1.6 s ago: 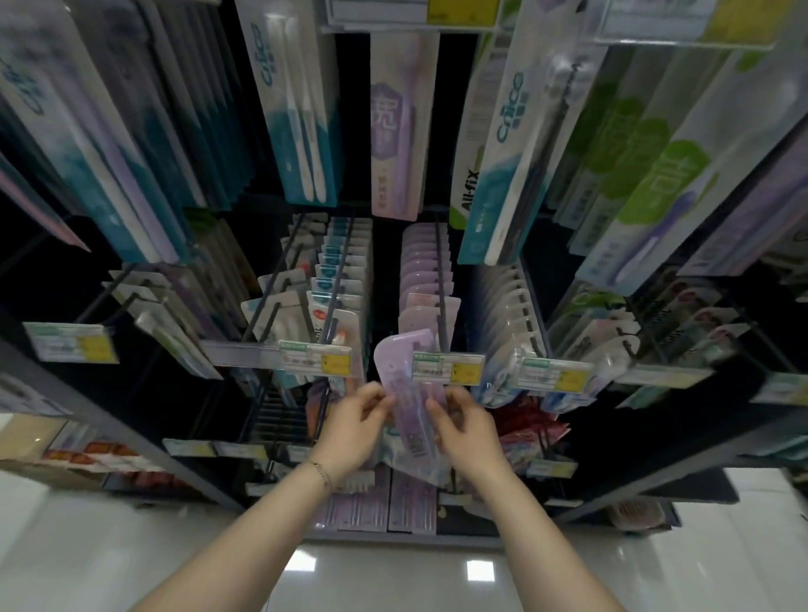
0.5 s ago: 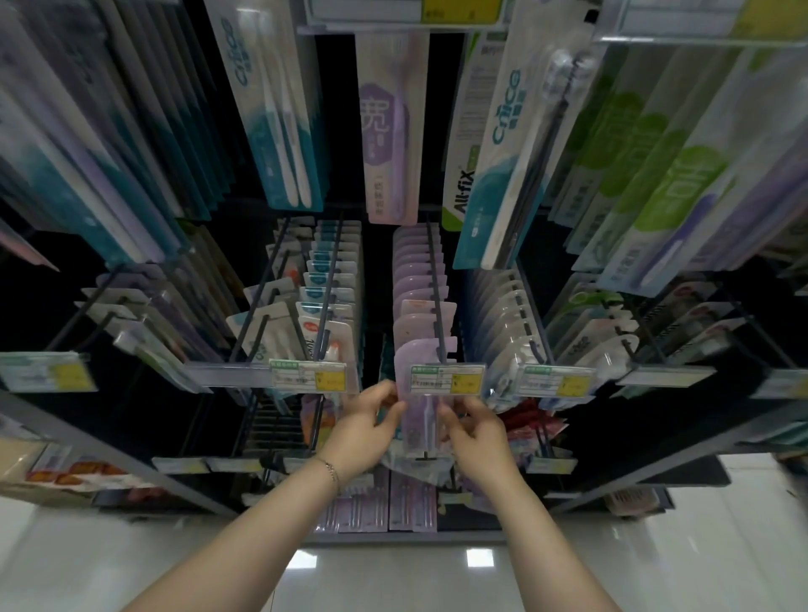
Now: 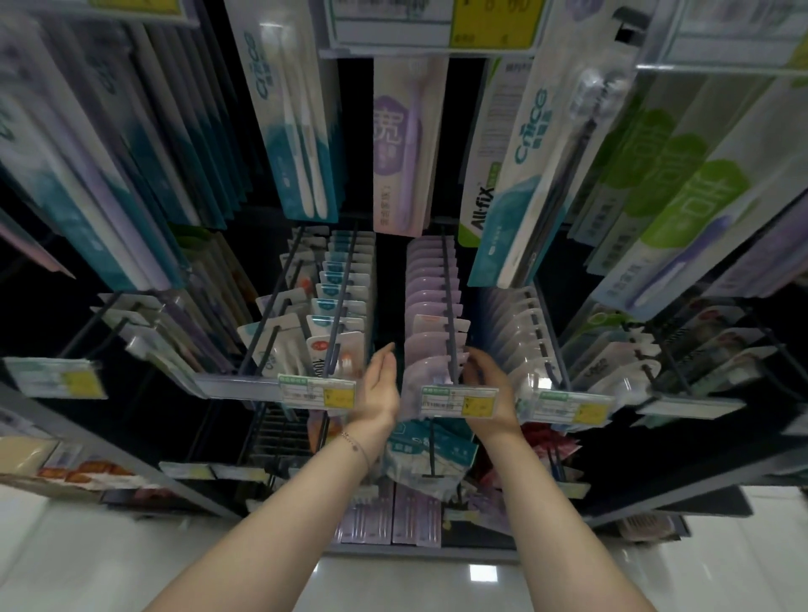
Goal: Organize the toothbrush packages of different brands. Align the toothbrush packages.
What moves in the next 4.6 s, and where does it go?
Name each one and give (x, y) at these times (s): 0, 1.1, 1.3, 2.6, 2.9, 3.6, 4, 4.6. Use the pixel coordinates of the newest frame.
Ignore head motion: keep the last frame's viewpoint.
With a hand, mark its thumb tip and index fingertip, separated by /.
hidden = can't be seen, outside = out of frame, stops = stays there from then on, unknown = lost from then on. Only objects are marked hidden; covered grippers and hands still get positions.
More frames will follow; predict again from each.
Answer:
white and teal Cnice twin pack with blue and white toothbrushes: (436, 342) (429, 337) (423, 342) (283, 508) (108, 554) outside outside outside
left hand: (390, 354)/(394, 343) (400, 369)/(410, 369) (394, 374)/(397, 380) (274, 476)/(282, 470) (127, 505)/(135, 504) outside outside outside
right hand: (470, 361)/(452, 360) (452, 355)/(439, 352) (453, 357)/(440, 355) (327, 486)/(317, 481) (204, 508)/(190, 509) (45, 455)/(28, 449) outside outside

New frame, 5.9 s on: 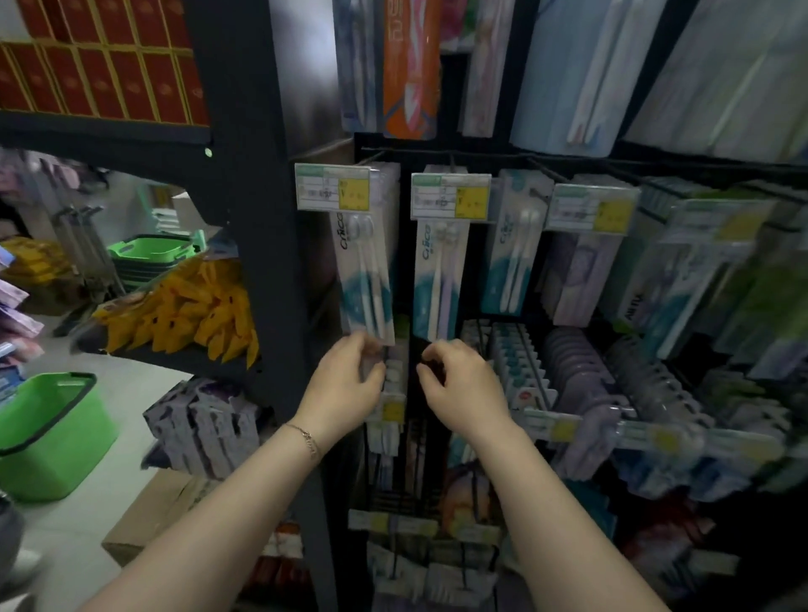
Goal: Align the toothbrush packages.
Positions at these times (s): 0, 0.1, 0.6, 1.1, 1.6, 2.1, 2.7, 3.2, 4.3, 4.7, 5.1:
green and white toothbrush package: hidden hidden (386, 382) (386, 382) (386, 382) (379, 395) (387, 408) (386, 405) (408, 471) (498, 442) (561, 414)
left hand: (384, 360)/(384, 349) (390, 378)/(386, 367) (389, 484)/(387, 470) (364, 470)/(360, 457) (370, 430)/(372, 418) (378, 411)/(369, 393) (374, 419)/(370, 416) (384, 408)/(383, 407) (401, 472)/(406, 459) (481, 435)/(485, 430) (540, 401)/(537, 404)
right hand: (420, 361)/(422, 356) (434, 378)/(437, 370) (453, 481)/(455, 462) (419, 473)/(420, 452) (400, 430)/(401, 406) (392, 420)/(392, 416) (399, 411)/(402, 396) (398, 408)/(402, 394) (424, 473)/(416, 464) (508, 439)/(504, 438) (583, 412)/(577, 408)

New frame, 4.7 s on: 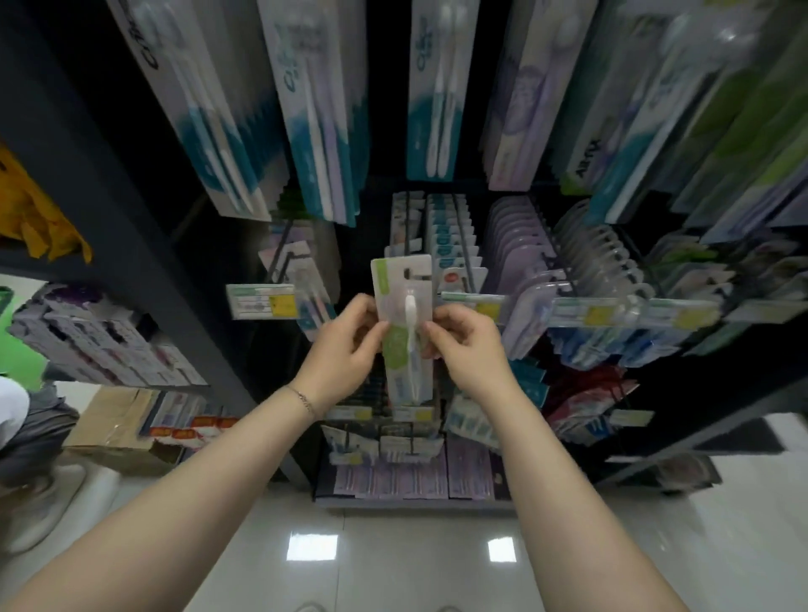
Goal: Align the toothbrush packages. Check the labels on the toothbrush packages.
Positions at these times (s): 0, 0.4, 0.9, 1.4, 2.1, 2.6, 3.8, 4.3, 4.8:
green and white toothbrush package: (405, 329) (476, 293) (527, 265) (705, 227) outside outside outside stops
left hand: (389, 323)/(394, 318) (456, 279)/(454, 283) (513, 246)/(519, 249) (702, 198)/(704, 196) outside outside outside outside outside
right hand: (424, 324)/(418, 324) (507, 289)/(500, 284) (550, 258)/(540, 257) (731, 212)/(731, 225) outside outside outside outside outside

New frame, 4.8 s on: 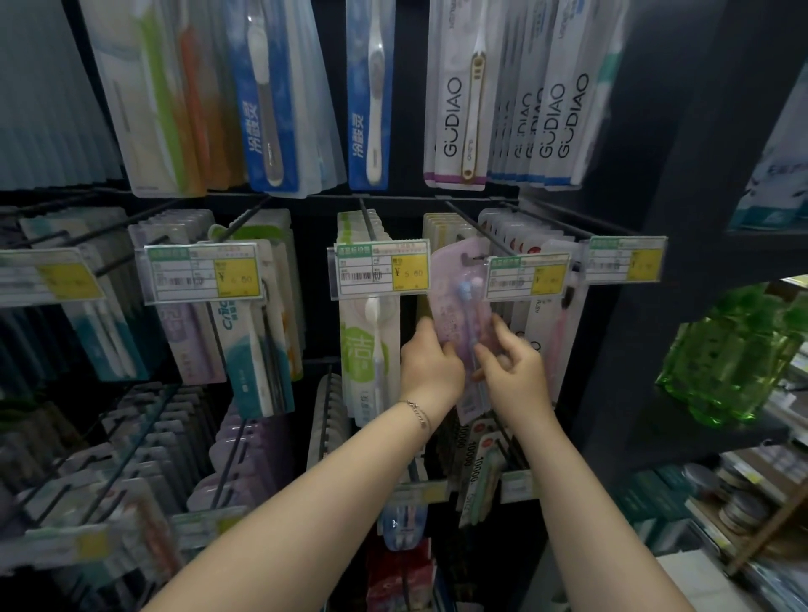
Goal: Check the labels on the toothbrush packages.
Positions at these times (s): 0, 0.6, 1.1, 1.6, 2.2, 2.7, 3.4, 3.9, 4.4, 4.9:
purple toothbrush package: (465, 328) (463, 373) (437, 432) (237, 490) (171, 602) outside (229, 561) (231, 543) (231, 535) (231, 535)
left hand: (445, 340)/(449, 333) (446, 369)/(450, 372) (415, 422)/(417, 422) (200, 487)/(206, 501) (139, 605)/outside outside (210, 563)/(228, 549) (213, 566)/(213, 559) (210, 600)/(212, 594) (319, 608)/(324, 588)
right hand: (476, 343)/(494, 309) (467, 378)/(480, 366) (437, 441)/(459, 437) (226, 515)/(255, 508) (184, 610)/outside outside (252, 553)/(252, 551) (251, 547)/(255, 538) (273, 577)/(287, 552) (363, 581)/(374, 559)

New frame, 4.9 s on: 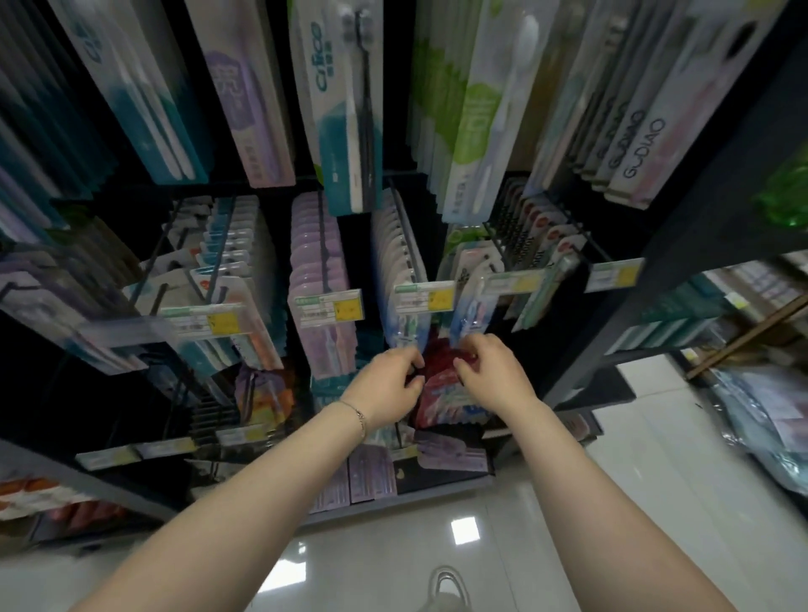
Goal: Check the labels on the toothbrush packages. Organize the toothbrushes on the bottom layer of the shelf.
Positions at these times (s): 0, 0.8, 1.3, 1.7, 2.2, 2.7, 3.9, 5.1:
rounded blue and white twin toothbrush package: (475, 307) (484, 307) (492, 330) (485, 350) (433, 351) (428, 338) (421, 322) (417, 309)
white and teal Cnice twin pack with pink and white toothbrushes: (470, 265) (470, 265) (470, 265) (470, 265) (470, 265) (470, 265) (470, 265) (486, 285)
left hand: (424, 373)/(422, 362) (466, 312)/(463, 314) (475, 326)/(467, 336) (470, 348)/(472, 346) (410, 342)/(413, 353) (399, 322)/(413, 329) (393, 326)/(392, 304) (461, 289)/(463, 291)
right hand: (455, 356)/(460, 343) (501, 302)/(488, 301) (508, 309)/(502, 315) (498, 335)/(495, 344) (445, 329)/(444, 339) (438, 324)/(435, 334) (434, 323)/(422, 311) (494, 280)/(491, 285)

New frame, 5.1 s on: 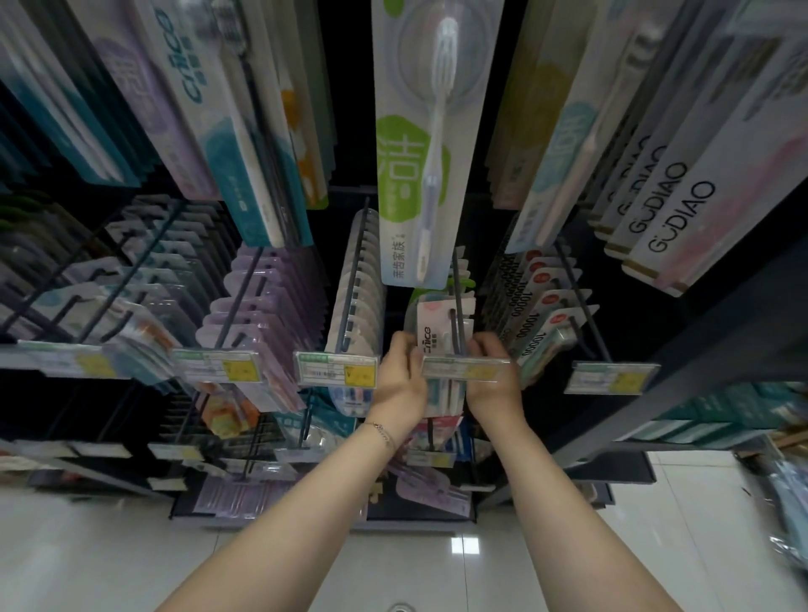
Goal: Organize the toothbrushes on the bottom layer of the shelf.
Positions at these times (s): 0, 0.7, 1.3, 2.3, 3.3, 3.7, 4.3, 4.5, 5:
white and teal Cnice twin pack with pink and white toothbrushes: (443, 353) (423, 412) (314, 495) outside outside outside outside outside outside
left hand: (418, 349)/(422, 350) (399, 403)/(410, 397) (294, 475)/(296, 482) outside outside outside outside outside outside
right hand: (465, 342)/(456, 350) (448, 389)/(437, 398) (364, 465)/(347, 474) outside outside outside outside outside outside

